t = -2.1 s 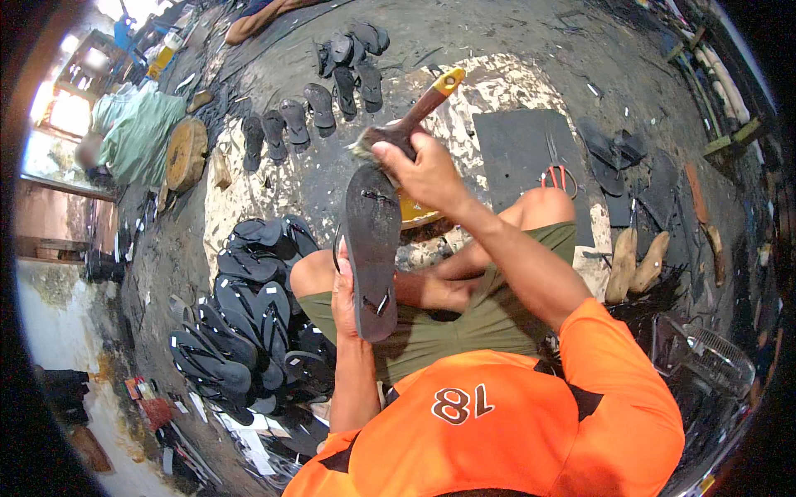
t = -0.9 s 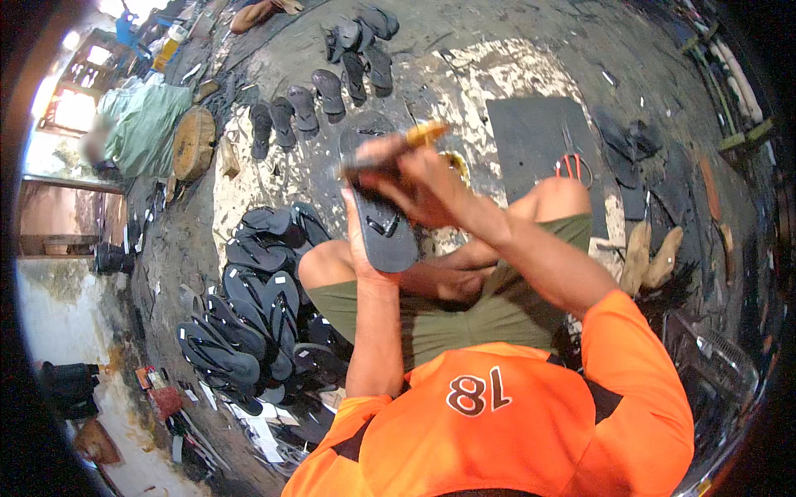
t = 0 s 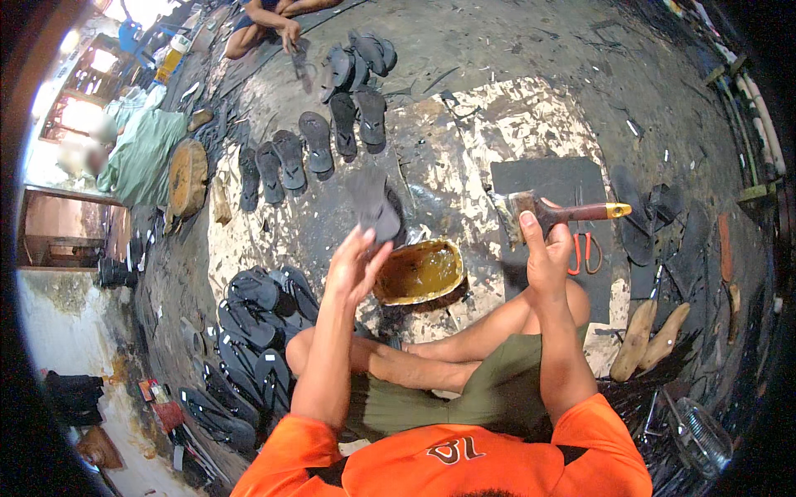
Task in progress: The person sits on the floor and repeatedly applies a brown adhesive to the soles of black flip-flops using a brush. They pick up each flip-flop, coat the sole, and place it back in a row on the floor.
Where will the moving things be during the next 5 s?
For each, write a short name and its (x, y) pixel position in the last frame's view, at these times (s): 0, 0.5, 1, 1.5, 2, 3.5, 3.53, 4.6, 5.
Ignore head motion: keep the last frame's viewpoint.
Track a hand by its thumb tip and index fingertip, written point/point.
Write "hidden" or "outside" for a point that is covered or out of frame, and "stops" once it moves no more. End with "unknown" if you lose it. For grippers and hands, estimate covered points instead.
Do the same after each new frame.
wooden brush with yellow tip: (560, 212) (563, 209) (542, 206) (412, 265) (441, 251) (375, 336) (363, 322) (567, 201) (561, 193)
black flip-flop: (376, 209) (391, 106) (397, 102) stops
black flip-flop: hidden hidden (247, 292) (275, 373) (311, 364) (339, 354) (345, 358) (357, 245) (360, 255)
left hand: (368, 234)/(367, 218) (399, 134)/(395, 131) (251, 276)/(241, 288) (285, 379)/(270, 361) (287, 363)/(308, 335) (318, 331)/(337, 321) (321, 329)/(338, 318) (335, 268)/(339, 263) (311, 261)/(328, 262)
right hand: (527, 215)/(531, 203) (532, 214)/(544, 202) (512, 209)/(516, 201) (414, 274)/(411, 262) (390, 272)/(393, 246) (354, 371)/(348, 351) (350, 359)/(344, 339) (532, 207)/(531, 195) (530, 196)/(532, 194)

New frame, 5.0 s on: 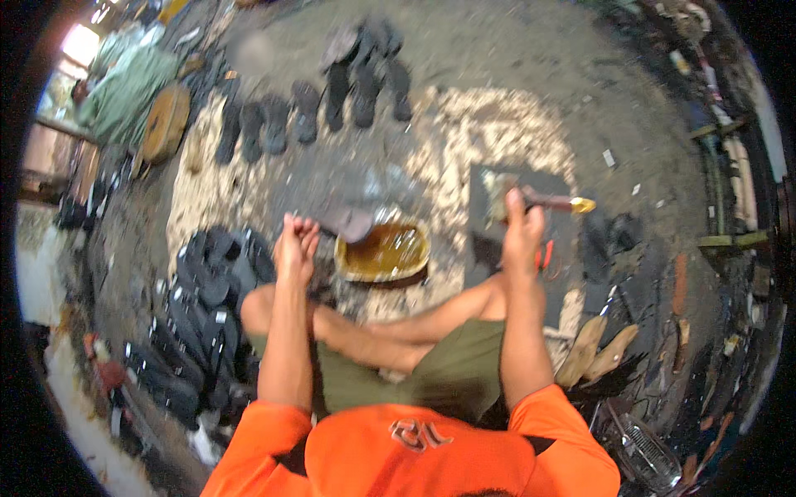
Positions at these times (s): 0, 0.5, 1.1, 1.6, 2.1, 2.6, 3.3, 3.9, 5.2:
wooden brush with yellow tip: (540, 200) (532, 200) (543, 206) (541, 213) (532, 206) (392, 232) (525, 176) (404, 185) (431, 266)
black flip-flop: (336, 219) (350, 213) (421, 91) (446, 83) (452, 87) stops
black flip-flop: hidden hidden hidden hidden hidden (176, 245) (252, 296) (318, 320) (305, 202)
left hand: (285, 217)/(301, 222) (342, 221)/(319, 220) (411, 91)/(393, 77) (439, 88)/(442, 80) (306, 153)/(312, 144) (191, 273)/(185, 263) (225, 308)/(242, 270) (289, 341)/(303, 305) (276, 205)/(309, 194)
right hand: (512, 196)/(512, 196) (510, 196)/(510, 192) (526, 202)/(524, 196) (527, 207)/(524, 206) (517, 201)/(513, 203) (394, 241)/(393, 228) (481, 167)/(477, 155) (344, 226)/(359, 200) (384, 284)/(392, 255)

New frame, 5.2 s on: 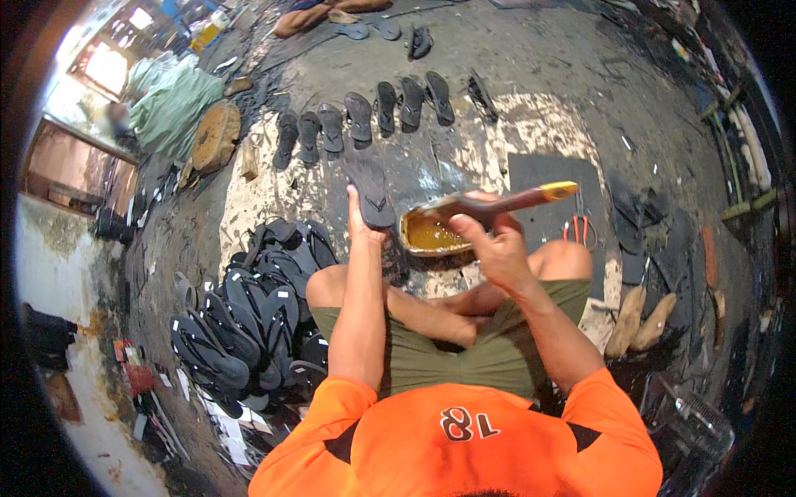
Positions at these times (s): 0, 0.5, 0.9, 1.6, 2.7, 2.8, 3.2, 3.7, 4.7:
wooden brush with yellow tip: (495, 205) (598, 181) (592, 183) (561, 164) (567, 147) (571, 135) (471, 182) (495, 216) (514, 156)
black flip-flop: (369, 190) (405, 188) (459, 147) (496, 119) (509, 93) stops
black flip-flop: hidden hidden hidden hidden hidden (216, 285) (191, 341) (302, 284) (361, 256)
left hand: (343, 192)/(372, 184) (400, 206)/(394, 198) (449, 152)/(438, 147) (484, 115)/(481, 119) (265, 234)/(264, 246) (238, 280)/(224, 284) (200, 356)/(188, 353) (331, 320)/(314, 301) (337, 252)/(344, 221)
right hand: (459, 221)/(463, 201) (575, 171)/(578, 168) (572, 175)/(573, 172) (550, 163)/(545, 173) (552, 146)/(548, 151) (552, 136)/(551, 141) (463, 199)/(466, 195) (512, 217)/(502, 207) (475, 165)/(481, 149)

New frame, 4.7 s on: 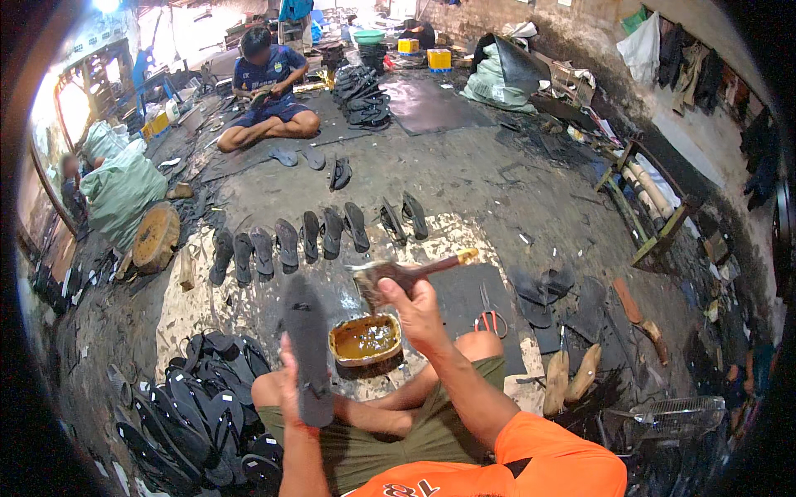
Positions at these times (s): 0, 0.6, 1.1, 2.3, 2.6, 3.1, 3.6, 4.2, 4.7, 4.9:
wooden brush with yellow tip: (414, 272) (397, 281) (371, 361) (478, 289) (535, 275) (403, 297) (402, 321) (370, 325) (394, 273) (368, 312)
black flip-flop: (307, 350) (336, 365) (306, 326) (213, 292) (231, 301) stops
black flip-flop: hidden hidden hidden hidden hidden (172, 313) (263, 358) (346, 354) (352, 359) (333, 354)
left hand: (281, 356)/(283, 333) (310, 377)/(315, 350) (276, 337)/(280, 315) (207, 297)/(210, 304) (224, 298)/(218, 304) (169, 329)/(165, 330) (276, 395)/(257, 373) (303, 368)/(316, 351) (295, 380)/(316, 362) (283, 363)/(308, 346)
right hand: (384, 283)/(389, 270) (365, 298)/(368, 281) (344, 380)/(343, 359) (452, 297)/(459, 290) (503, 288)/(509, 291) (381, 312)/(383, 305) (412, 322)/(412, 314) (345, 341)/(349, 320) (363, 295)/(364, 277) (343, 338)/(345, 316)

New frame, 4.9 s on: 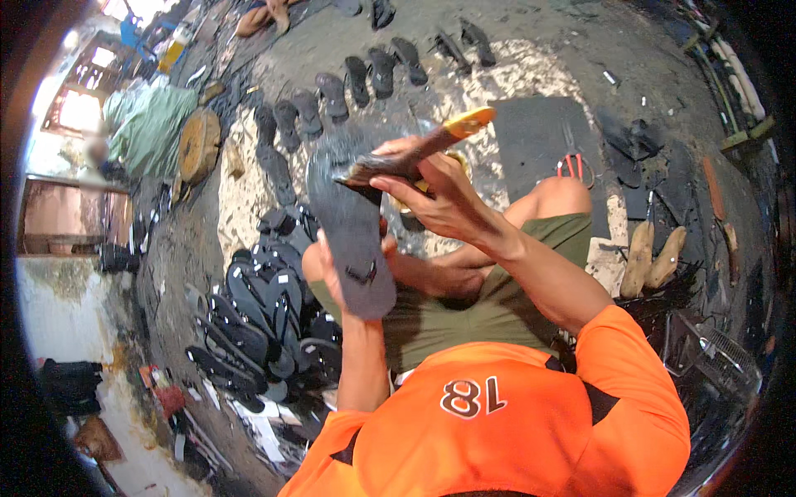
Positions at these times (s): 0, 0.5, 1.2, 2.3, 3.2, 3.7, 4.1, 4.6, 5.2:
wooden brush with yellow tip: (414, 152) (400, 174) (545, 146) (429, 179) (426, 147) (426, 106) (418, 253) (394, 214) (551, 142)
black flip-flop: (350, 224) (366, 193) (295, 178) (302, 167) stops
black flip-flop: hidden hidden hidden (236, 227) (380, 232) (366, 237) (329, 198) (332, 175) (337, 161)
left hand: (318, 234)/(346, 207) (337, 196)/(358, 174) (288, 184)/(285, 181) (231, 223)/(229, 218) (345, 239)/(360, 212) (323, 256)/(345, 224) (302, 209)/(318, 184) (305, 178)/(331, 161) (317, 162)/(325, 176)
right hand: (384, 190)/(384, 161) (371, 212)/(368, 185) (516, 153)/(525, 139) (436, 185)/(441, 176) (384, 181)/(389, 158) (390, 142)/(394, 118) (388, 279)/(386, 253) (379, 237)/(375, 217) (522, 147)/(531, 137)

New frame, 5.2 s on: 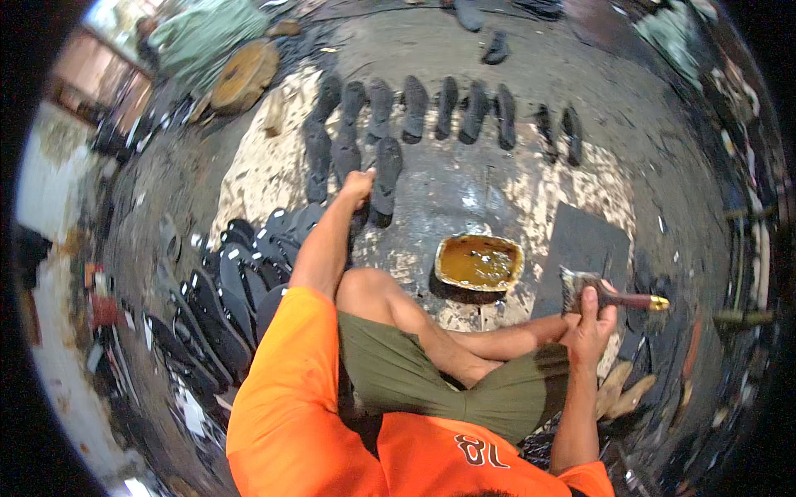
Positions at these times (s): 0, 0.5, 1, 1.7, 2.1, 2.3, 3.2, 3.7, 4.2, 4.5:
wooden brush with yellow tip: (612, 296) (593, 252) (475, 251) (535, 246) (559, 245) (568, 266) (474, 332) (605, 304) (628, 294) (593, 259)
black flip-flop: hidden hidden (201, 365) (423, 332) (440, 342) (436, 341) (438, 293) (403, 169) (426, 179) (398, 204)
left hand: (366, 168)/(366, 187) (190, 307)/(194, 309) (190, 358)/(185, 348) (367, 313)/(391, 279) (387, 329)/(408, 296) (375, 330)/(407, 303) (391, 268)/(428, 260) (388, 150)/(392, 162) (417, 159)/(408, 171) (233, 250)/(227, 249)
right hand: (589, 289)/(596, 279) (578, 248)/(577, 249) (478, 263)/(486, 252) (502, 258)/(509, 237) (513, 263)/(520, 242) (523, 278)/(528, 253) (436, 343)/(444, 317) (578, 300)/(589, 284) (609, 287)/(611, 280) (584, 261)/(575, 256)

